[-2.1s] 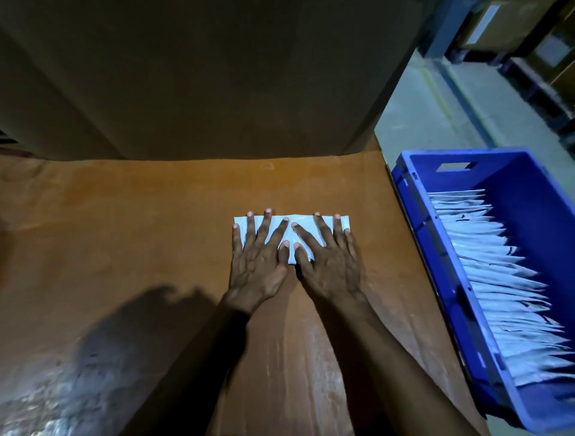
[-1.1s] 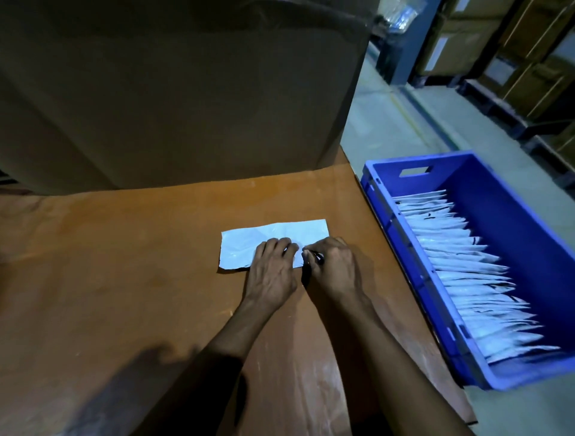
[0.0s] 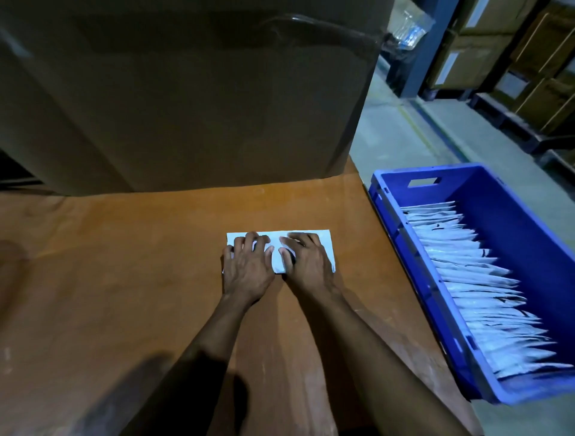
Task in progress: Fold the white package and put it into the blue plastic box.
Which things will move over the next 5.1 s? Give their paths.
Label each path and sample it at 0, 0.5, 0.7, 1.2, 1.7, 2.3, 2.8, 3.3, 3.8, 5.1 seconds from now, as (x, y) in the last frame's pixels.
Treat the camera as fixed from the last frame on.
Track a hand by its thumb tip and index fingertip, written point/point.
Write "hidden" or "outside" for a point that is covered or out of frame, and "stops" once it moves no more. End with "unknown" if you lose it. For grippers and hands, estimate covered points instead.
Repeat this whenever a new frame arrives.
white plastic mailer package: (279, 252) (280, 251) (280, 251) (279, 250) (280, 253) (278, 254) (278, 255) (276, 255) (272, 256) (302, 270)
left hand: (267, 247)/(264, 246) (247, 258)/(247, 259) (248, 260)/(250, 256) (242, 271)/(247, 263) (243, 263)/(250, 258) (241, 263)/(242, 258) (234, 262)/(230, 259) (271, 253)/(267, 230) (274, 267)/(266, 244) (289, 265)/(271, 241)
right hand: (287, 251)/(285, 243) (268, 270)/(267, 273) (269, 254)/(270, 258) (266, 253)/(266, 259) (275, 267)/(265, 274) (251, 244)/(248, 230) (251, 253)/(242, 241) (283, 256)/(287, 236) (302, 280)/(307, 267) (309, 261)/(312, 241)

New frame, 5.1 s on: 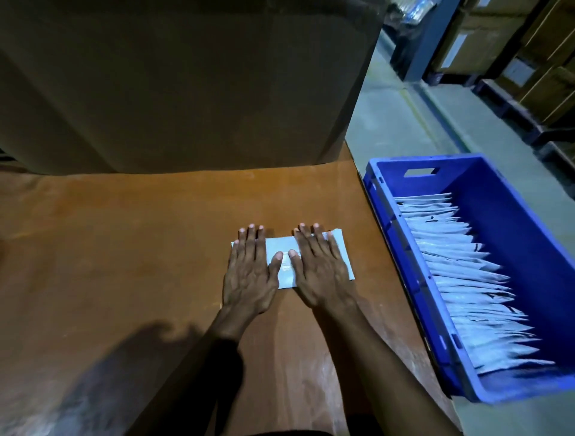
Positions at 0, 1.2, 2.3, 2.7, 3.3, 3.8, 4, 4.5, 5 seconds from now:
white plastic mailer package: (289, 261) (304, 248) (471, 179) (446, 170) (438, 170) (422, 192) (418, 197) (413, 203) (414, 201)
left hand: (275, 256)/(258, 230) (280, 242)/(280, 237) (445, 206)/(410, 190) (440, 226)/(416, 212) (439, 230)/(417, 221) (442, 241)/(419, 230) (440, 241)/(420, 219) (431, 215)/(419, 200) (422, 219)/(405, 203)
right hand: (296, 252)/(301, 230) (327, 237)/(324, 224) (486, 173)/(481, 168) (463, 164)/(459, 160) (455, 165)/(453, 161) (446, 185)/(437, 179) (439, 194)/(432, 191) (431, 202)/(422, 196) (430, 212)/(420, 203)

